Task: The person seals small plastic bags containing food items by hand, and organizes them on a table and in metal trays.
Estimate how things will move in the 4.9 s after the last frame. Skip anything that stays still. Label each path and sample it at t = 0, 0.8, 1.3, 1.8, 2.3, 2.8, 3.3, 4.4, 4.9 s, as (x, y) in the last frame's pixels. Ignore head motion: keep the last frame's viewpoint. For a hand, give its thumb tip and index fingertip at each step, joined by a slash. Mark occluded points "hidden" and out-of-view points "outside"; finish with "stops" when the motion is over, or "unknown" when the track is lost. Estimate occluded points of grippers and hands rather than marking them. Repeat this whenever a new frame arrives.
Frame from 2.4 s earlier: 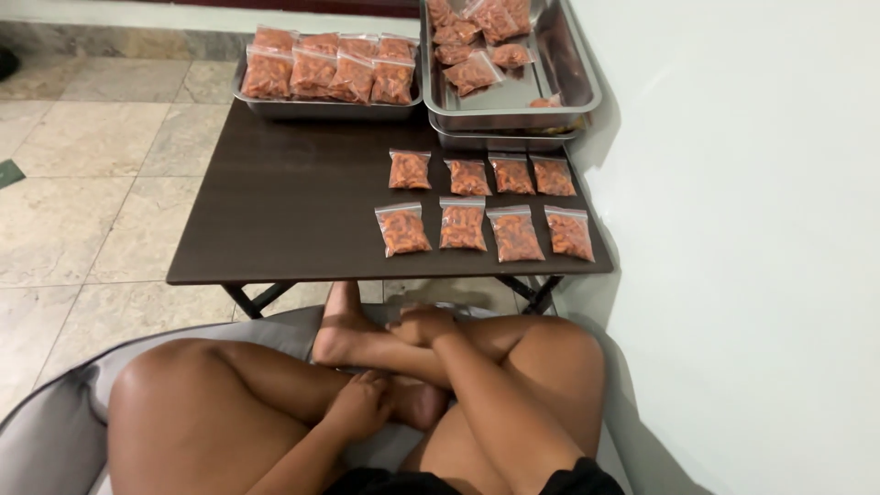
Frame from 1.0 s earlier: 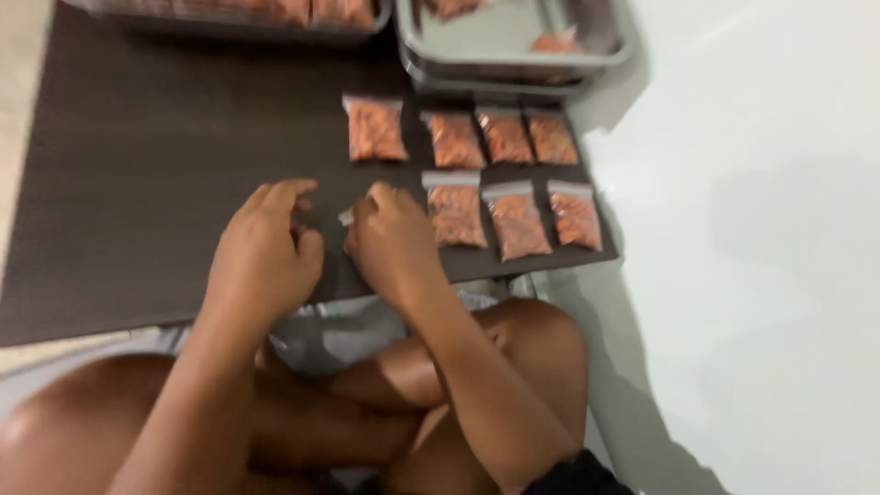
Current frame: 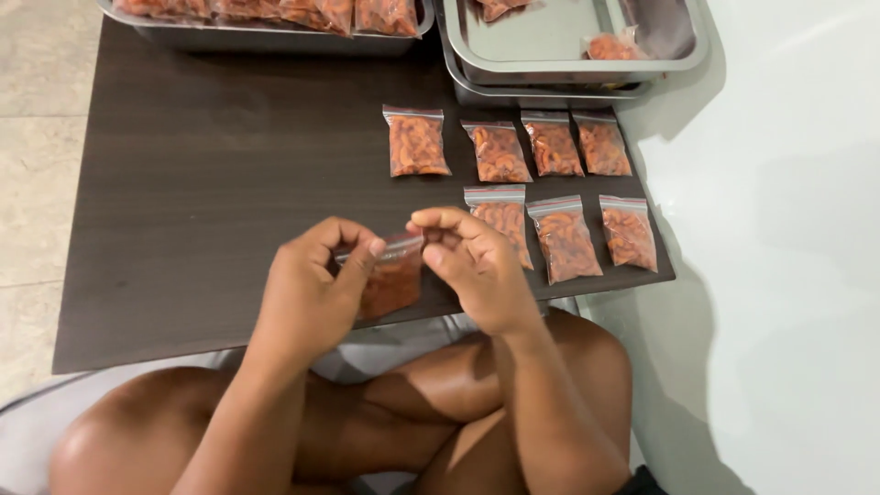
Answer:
small zip bag of orange snacks: (390, 276) (393, 269) (379, 273) (310, 229) (223, 182) (214, 199) stops
small zip bag of orange snacks: (500, 220) (500, 220) (500, 220) (483, 218) (425, 223) (378, 248) (399, 290) (388, 293) (354, 224)
left hand: (375, 242)/(378, 250) (349, 268)/(351, 277) (356, 249)/(346, 207) (311, 239)/(300, 211) (272, 224)/(267, 191) (376, 247)/(359, 206) (395, 266)/(395, 272) (364, 267)/(363, 271) (381, 267)/(372, 259)
right hand: (425, 246)/(415, 230) (430, 238)/(432, 246) (400, 260)/(395, 275) (491, 213)/(489, 211) (437, 252)/(435, 233) (417, 248)/(410, 210) (404, 265)/(411, 263) (418, 256)/(416, 263) (526, 232)/(525, 227)

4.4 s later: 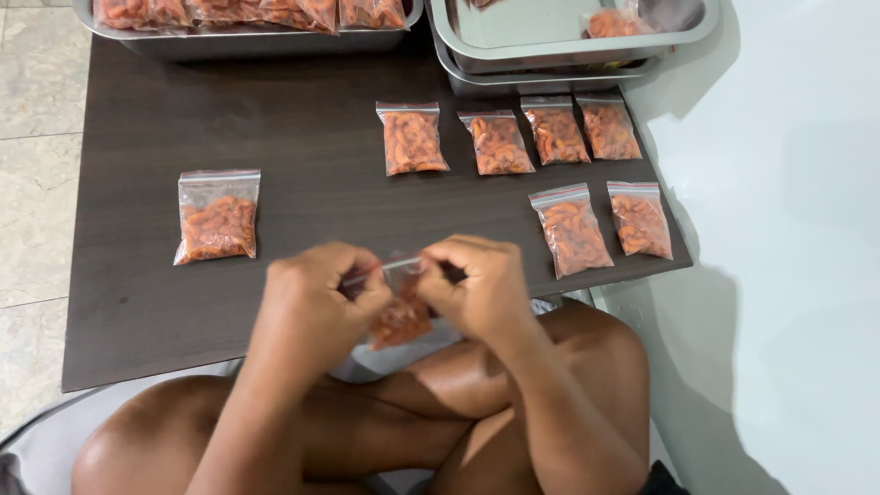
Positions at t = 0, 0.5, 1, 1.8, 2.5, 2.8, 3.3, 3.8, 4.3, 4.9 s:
small zip bag of orange snacks: (396, 302) (356, 234) (296, 167) (292, 181) stops
small zip bag of orange snacks: (572, 231) (572, 231) (526, 224) (407, 293) (407, 295) (390, 267) (366, 197) (346, 154) (358, 173) (358, 173)
small zip bag of orange snacks: (411, 139) (411, 139) (411, 139) (411, 139) (411, 139) (411, 139) (391, 117) (474, 133) (467, 253) (447, 268)
left hand: (371, 274)/(370, 279) (388, 274)/(379, 267) (325, 239)/(325, 207) (393, 262)/(393, 263) (384, 267)/(388, 234) (365, 241)/(362, 220) (402, 252)/(397, 250) (393, 235)/(384, 178) (431, 238)/(430, 236) (423, 259)/(425, 266)
right hand: (425, 260)/(424, 268) (537, 228)/(536, 223) (516, 244)/(525, 215) (438, 250)/(433, 248) (410, 267)/(399, 264) (452, 231)/(442, 226) (386, 136)/(413, 123) (477, 154)/(480, 95) (473, 247)/(455, 216) (501, 222)/(498, 226)

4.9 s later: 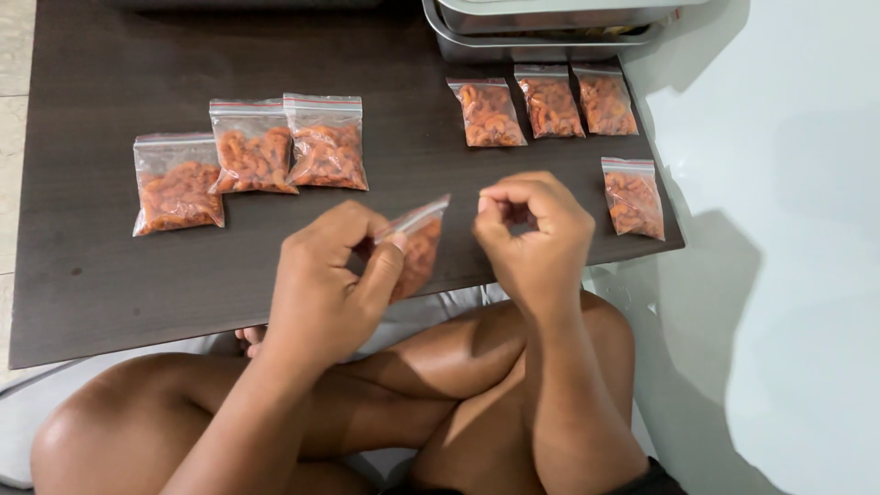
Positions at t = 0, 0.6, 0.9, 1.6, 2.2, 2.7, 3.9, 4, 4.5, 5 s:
small zip bag of orange snacks: (415, 249) (412, 283) (409, 285) (428, 218) (383, 132) stops
small zip bag of orange snacks: (487, 113) (487, 113) (487, 113) (487, 113) (479, 106) (437, 243) (403, 240) (419, 245) (409, 271) (400, 217)
small zip bag of orange snacks: (633, 198) (633, 198) (633, 198) (633, 198) (633, 198) (633, 198) (633, 198) (633, 198) (633, 198) (609, 191)
left hand: (392, 239)/(395, 247) (413, 259)/(408, 224) (399, 257)/(390, 258) (307, 233)/(310, 224) (359, 244)/(347, 237) (421, 254)/(377, 181) (402, 253)/(410, 233) (402, 254)/(419, 213) (378, 237)/(381, 236) (409, 263)/(410, 255)
right hand: (478, 201)/(474, 206) (424, 243)/(419, 247) (419, 242)/(417, 249) (416, 274)/(418, 250) (452, 161)/(481, 114) (458, 232)/(449, 203) (413, 253)/(412, 210) (425, 231)/(420, 212) (420, 226)/(419, 225) (566, 184)/(568, 158)

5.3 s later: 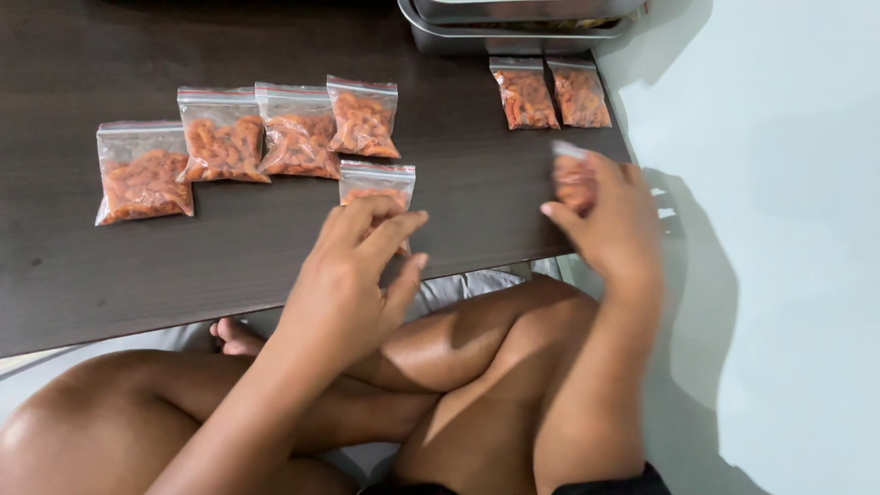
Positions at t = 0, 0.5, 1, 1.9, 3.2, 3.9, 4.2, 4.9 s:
small zip bag of orange snacks: (575, 177) (392, 246) (379, 277) (334, 278) (226, 210) stops
small zip bag of orange snacks: (525, 94) (525, 94) (525, 94) (525, 94) (374, 253) (385, 260) (374, 282) (358, 244)
left hand: (412, 253)/(418, 217) (370, 222)/(372, 234) (385, 256)/(378, 270) (332, 242)/(333, 237) (364, 222)/(367, 235) (356, 264)/(336, 296) (366, 256)/(395, 270) (318, 205)/(319, 232)
right hand: (550, 211)/(575, 164) (416, 253)/(408, 214) (415, 235)/(415, 246) (390, 230)/(392, 234) (419, 235)/(403, 222) (419, 225)/(422, 230) (371, 280)/(378, 239) (398, 286)/(424, 224)

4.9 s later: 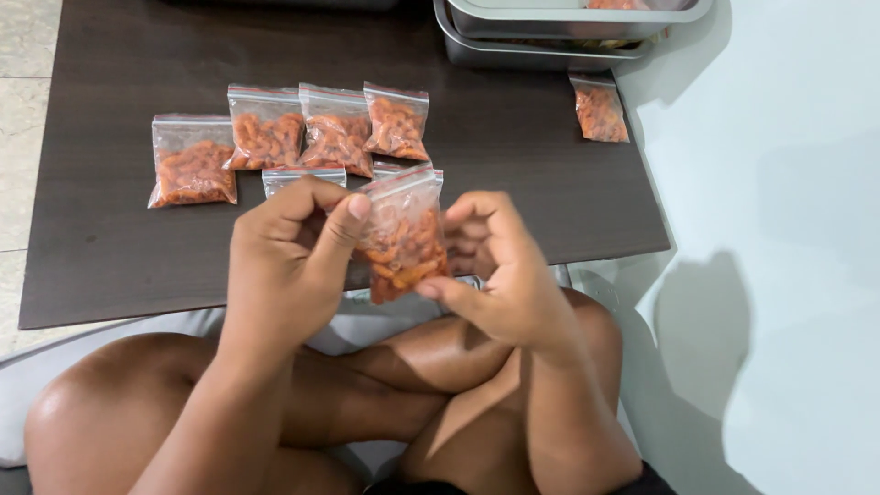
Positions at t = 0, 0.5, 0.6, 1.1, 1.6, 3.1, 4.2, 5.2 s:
small zip bag of orange snacks: (401, 237) (517, 139) (498, 124) (498, 124) (498, 124) (498, 124) (489, 122) (444, 78)
small zip bag of orange snacks: (598, 109) (598, 109) (598, 109) (572, 161) (433, 253) (398, 232) (511, 211) (510, 208)
left hand: (360, 201)/(358, 227) (330, 185)/(321, 235) (333, 189)/(327, 240) (365, 215)/(348, 257) (415, 236)/(392, 254) (368, 208)/(340, 254) (287, 182)/(288, 208) (216, 166)/(224, 202)
right hand: (428, 281)/(454, 224) (533, 159)/(539, 153) (536, 141)/(544, 121) (563, 178)/(578, 176) (452, 242)/(442, 223) (477, 231)/(476, 208) (514, 134)/(508, 142) (515, 278)/(513, 207)

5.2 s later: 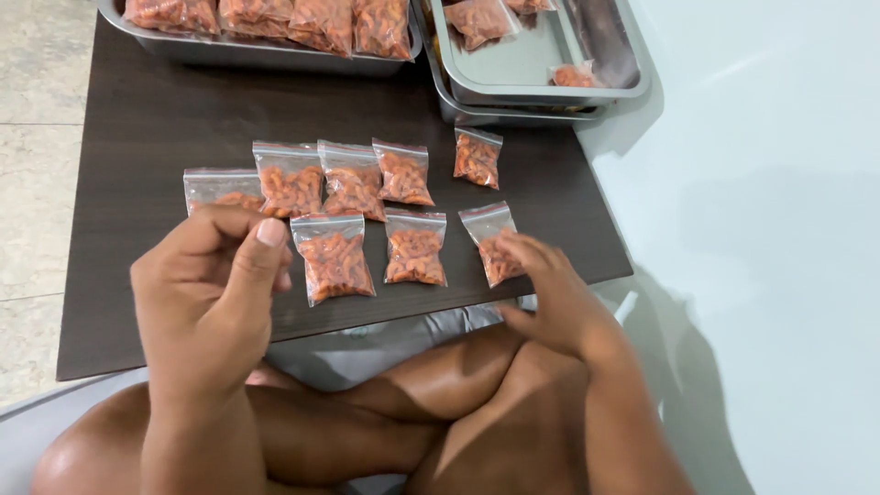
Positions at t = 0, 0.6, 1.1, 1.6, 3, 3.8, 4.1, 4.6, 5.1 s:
small zip bag of orange snacks: (403, 173) (403, 173) (403, 173) (403, 173) (403, 173) (402, 174) (423, 177) (437, 169) (459, 167)
small zip bag of orange snacks: (415, 247) (415, 247) (415, 247) (421, 248) (472, 267) stops
small zip bag of orange snacks: (495, 245) (541, 246) (534, 257) stops
left hand: (274, 220)/(276, 250) (278, 222)/(283, 247) (286, 222)/(287, 249) (285, 228)/(289, 256) (273, 221)/(278, 250) (260, 221)/(268, 253) (247, 218)/(260, 248) (240, 217)/(252, 255) (230, 221)/(244, 252)
right hand: (503, 307)/(498, 244) (578, 257)/(561, 245) (556, 271)/(550, 258) (420, 279)/(416, 255) (494, 199)/(490, 183) (423, 213)/(404, 175) (446, 190)/(436, 192) (450, 180)/(442, 174) (388, 209)/(357, 188)

